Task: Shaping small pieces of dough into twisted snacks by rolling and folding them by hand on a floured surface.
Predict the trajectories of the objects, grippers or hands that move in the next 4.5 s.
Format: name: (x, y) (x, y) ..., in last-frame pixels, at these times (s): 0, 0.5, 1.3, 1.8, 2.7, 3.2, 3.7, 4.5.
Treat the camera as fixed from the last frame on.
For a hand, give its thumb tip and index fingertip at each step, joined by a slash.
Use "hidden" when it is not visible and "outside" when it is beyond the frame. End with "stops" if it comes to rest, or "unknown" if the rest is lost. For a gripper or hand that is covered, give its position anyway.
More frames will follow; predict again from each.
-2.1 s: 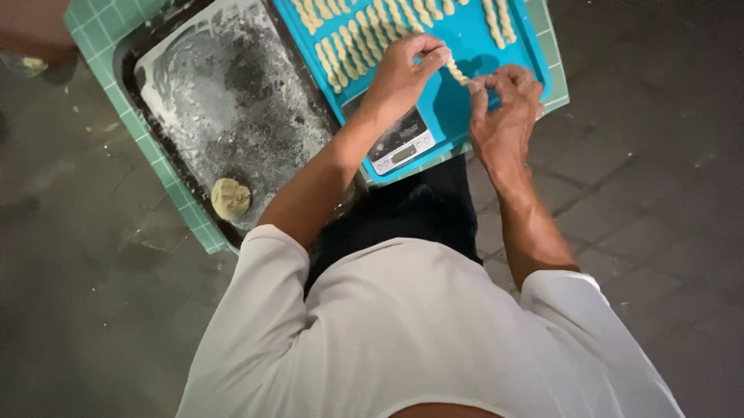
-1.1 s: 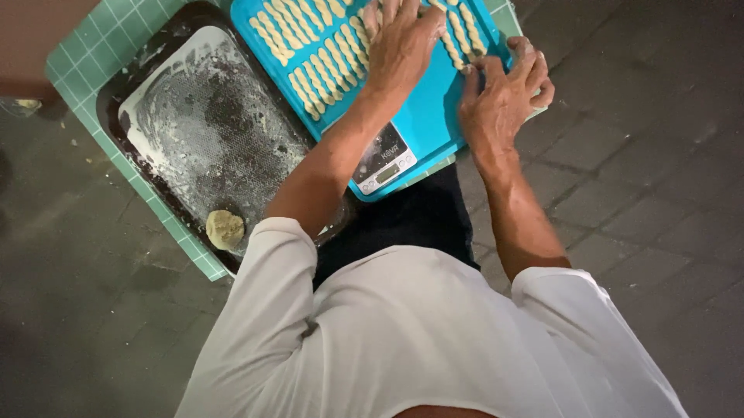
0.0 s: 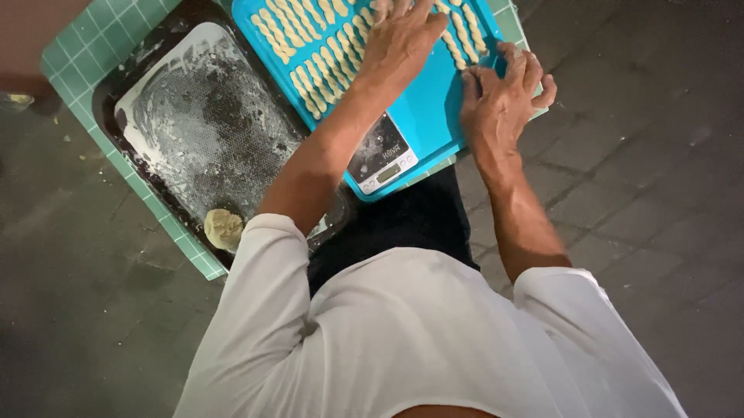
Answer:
left hand: (435, 25)/(439, 17) (428, 33)/(445, 22) (432, 26)/(435, 15) (431, 12)/(434, 4) (430, 39)/(441, 33) (444, 67)/(456, 53) (441, 76)/(456, 59) (331, 184)/(326, 156)
right hand: (467, 69)/(472, 70) (475, 75)/(482, 70) (477, 62)/(476, 59) (481, 72)/(481, 67) (488, 76)/(479, 73) (481, 74)/(474, 65) (481, 83)/(471, 78) (373, 196)/(383, 186)

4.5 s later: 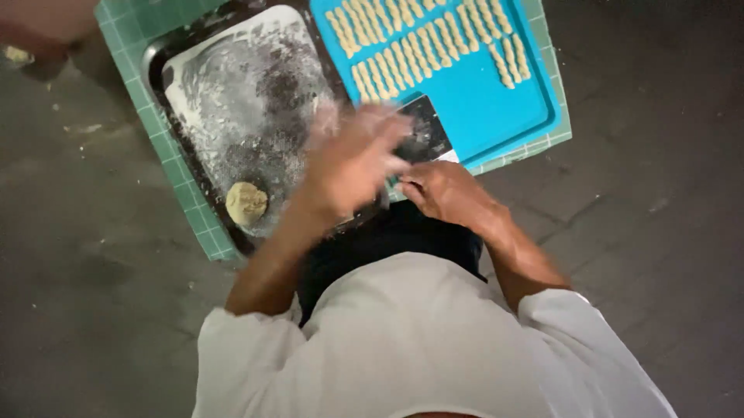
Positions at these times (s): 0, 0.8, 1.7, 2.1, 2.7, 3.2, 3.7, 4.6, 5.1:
large dough lump: (245, 203) (252, 192) (253, 191) (235, 191) (256, 186) (249, 203) stops
small dough piece: hidden hidden hidden hidden (246, 189) (298, 179) (320, 177) (394, 127) (396, 128)
left hand: (381, 168)/(384, 139) (275, 195)/(236, 175) (251, 188)/(240, 169) (240, 190)/(225, 169) (264, 180)/(251, 166) (306, 193)/(286, 171) (320, 176)/(321, 167) (245, 176)/(248, 159) (302, 176)/(305, 163)
right hand: (407, 192)/(417, 185) (342, 209)/(339, 203) (266, 195)/(255, 183) (253, 198)/(248, 191) (268, 194)/(269, 195) (303, 173)/(299, 164) (327, 177)/(325, 166) (497, 88)/(490, 76) (399, 135)/(400, 127)

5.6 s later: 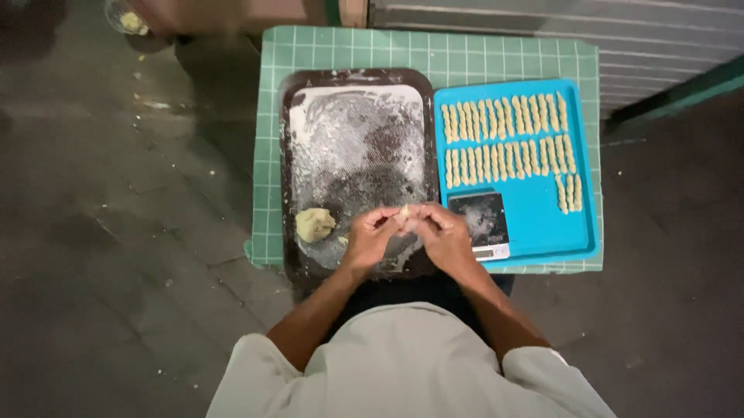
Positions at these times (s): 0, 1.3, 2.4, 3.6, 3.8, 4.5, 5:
small dough piece: (405, 214) (404, 230) (395, 221) (398, 217) (397, 221) (394, 225) (394, 214)
left hand: (403, 218)/(403, 212) (399, 226)/(398, 223) (382, 219)/(391, 221) (390, 217)/(390, 209) (388, 220)/(390, 219) (381, 218)/(387, 225) (388, 214)/(387, 212)
right hand: (408, 218)/(415, 219) (407, 221)/(412, 214) (395, 219)/(399, 207) (403, 217)/(400, 206) (402, 218)/(407, 207) (397, 217)/(394, 209) (392, 221)/(396, 211)

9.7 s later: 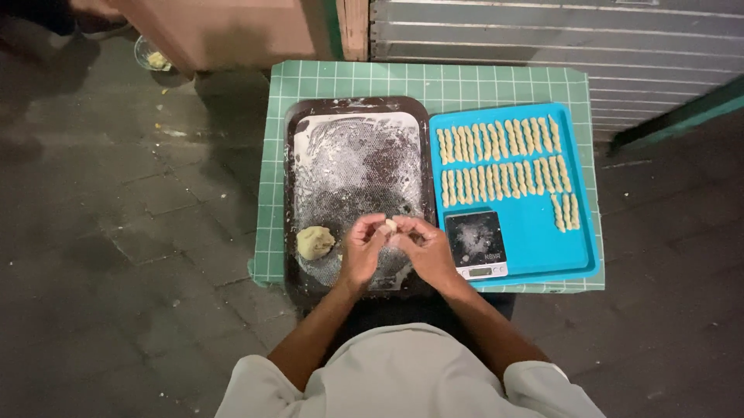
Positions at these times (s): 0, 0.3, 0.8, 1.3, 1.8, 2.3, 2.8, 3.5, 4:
left hand: (388, 226)/(389, 222) (386, 229)/(391, 229) (384, 226)/(390, 233) (387, 222)/(393, 226) (391, 228)/(393, 222) (381, 218)/(397, 208) (370, 225)/(395, 193) (369, 202)/(377, 199) (353, 241)/(406, 182)
right hand: (391, 230)/(392, 221) (391, 234)/(393, 223) (395, 224)/(397, 215) (390, 234)/(400, 225) (395, 228)/(398, 218) (390, 235)/(393, 225) (383, 212)/(392, 178) (358, 259)/(402, 200) (358, 268)/(387, 188)

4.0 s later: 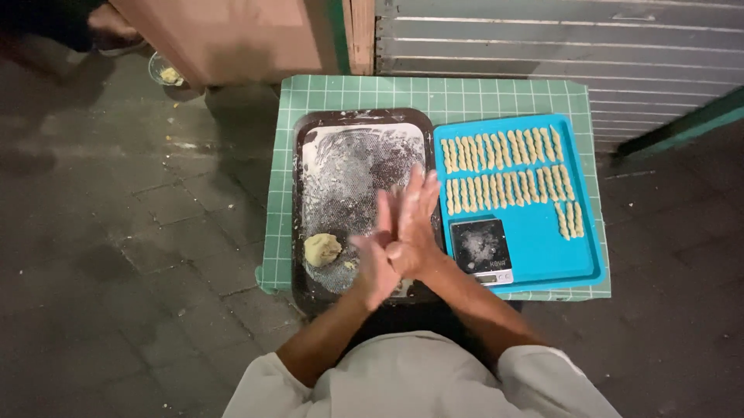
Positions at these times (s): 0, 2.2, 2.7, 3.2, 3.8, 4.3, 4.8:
left hand: (362, 242)/(412, 186) (355, 201)/(390, 174) (317, 228)/(345, 181) (363, 211)/(387, 208) (332, 243)/(355, 175) (334, 224)/(348, 155) (345, 240)/(362, 181)
right hand: (366, 269)/(394, 190) (358, 258)/(398, 193) (366, 259)/(391, 182) (371, 229)/(406, 163) (382, 247)/(406, 173) (355, 270)/(385, 188) (380, 239)/(422, 169)

